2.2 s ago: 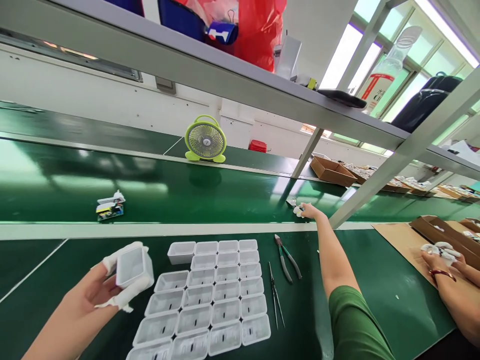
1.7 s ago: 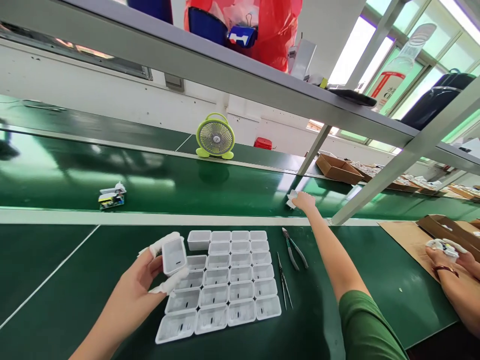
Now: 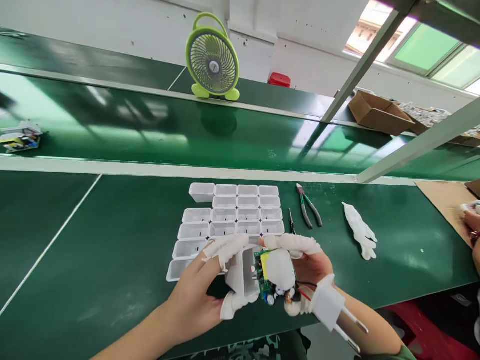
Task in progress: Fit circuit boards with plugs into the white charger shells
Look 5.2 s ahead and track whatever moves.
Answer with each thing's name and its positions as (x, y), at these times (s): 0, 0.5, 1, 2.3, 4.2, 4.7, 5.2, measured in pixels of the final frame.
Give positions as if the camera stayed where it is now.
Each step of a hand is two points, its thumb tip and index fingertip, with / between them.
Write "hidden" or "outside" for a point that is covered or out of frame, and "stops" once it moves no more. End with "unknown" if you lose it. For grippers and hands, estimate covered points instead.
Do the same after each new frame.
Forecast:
white charger shell: (243, 273) (238, 273) (240, 273) (239, 275) (272, 309) (273, 310) (258, 312)
circuit board with white plug: (289, 280) (283, 280) (278, 280) (272, 280) (257, 302) (259, 298) (252, 300)

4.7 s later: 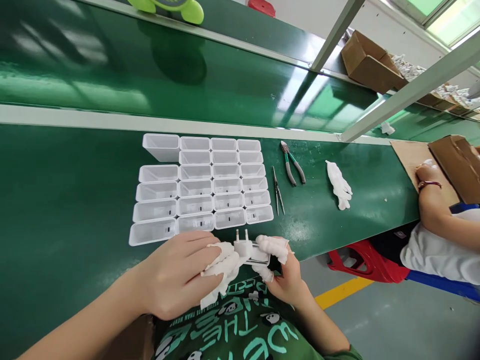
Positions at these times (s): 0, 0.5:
white charger shell: (258, 256) (243, 260)
left hand: (209, 268)/(200, 294) (235, 244)/(225, 261)
right hand: (259, 264)/(259, 245) (243, 271)/(242, 255)

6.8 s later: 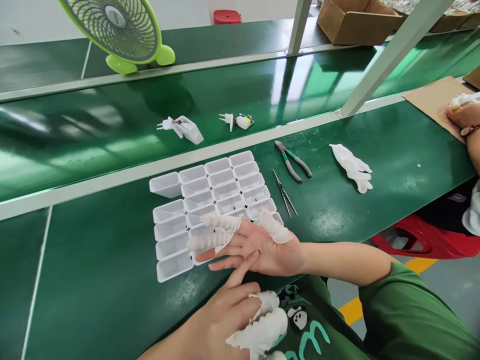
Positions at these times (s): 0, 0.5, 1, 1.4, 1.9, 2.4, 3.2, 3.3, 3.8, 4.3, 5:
right hand: (253, 213)/(197, 221) (249, 211)/(194, 231) (247, 209)/(192, 233) (255, 204)/(198, 225) (258, 201)/(198, 222) (259, 206)/(197, 223) (261, 204)/(201, 220) (259, 201)/(201, 219) (261, 206)/(201, 220) (258, 195)/(204, 212) (254, 195)/(207, 209)

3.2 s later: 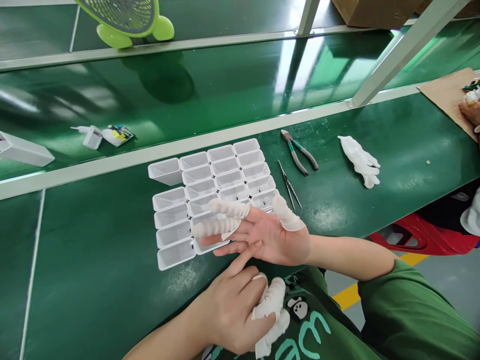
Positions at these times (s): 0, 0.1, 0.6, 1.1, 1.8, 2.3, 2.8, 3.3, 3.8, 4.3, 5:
left hand: (260, 299)/(262, 320) (261, 296)/(262, 323) (262, 299)/(263, 324) (262, 300)/(265, 321) (262, 302)/(264, 324) (265, 298)/(267, 320) (266, 295)/(269, 310) (270, 294)/(273, 301) (270, 290)/(270, 298) (270, 291)/(272, 298) (278, 297)/(282, 296)
right hand: (272, 194)/(206, 208) (269, 191)/(206, 208) (272, 196)/(206, 208) (268, 185)/(208, 201) (263, 185)/(212, 197) (265, 184)/(211, 197) (266, 184)/(215, 194) (268, 179)/(215, 188) stops

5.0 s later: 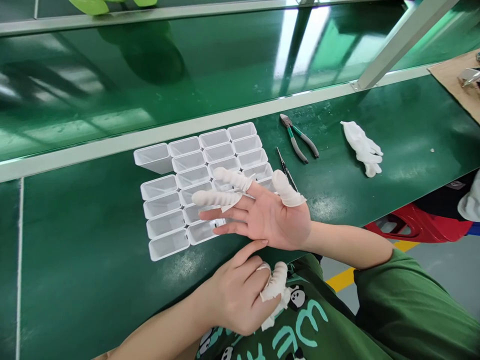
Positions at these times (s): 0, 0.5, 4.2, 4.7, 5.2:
bunch of white charger shells: hidden hidden outside outside (99, 268)
left hand: (275, 286)/(279, 284) (285, 297)/(283, 303) outside outside (92, 275)/(93, 235)
right hand: (265, 166)/(209, 171) (260, 177)/(205, 176) unknown

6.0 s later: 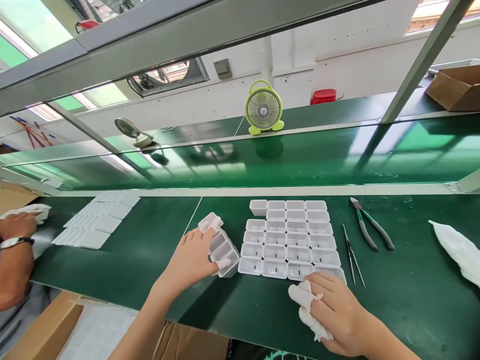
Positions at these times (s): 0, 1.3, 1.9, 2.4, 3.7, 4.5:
bunch of white charger shells: (220, 245) (234, 227) stops
left hand: (217, 258)/(215, 238) (215, 239)/(213, 214) (221, 220)/(229, 206) (225, 223)/(234, 221) (269, 237)/(275, 226) (282, 246)/(284, 239)
right hand: (308, 312)/(297, 312) (313, 313)/(307, 316) (321, 286)/(308, 292) (320, 276)/(300, 256) (317, 278)/(299, 267) (318, 279)/(306, 282)

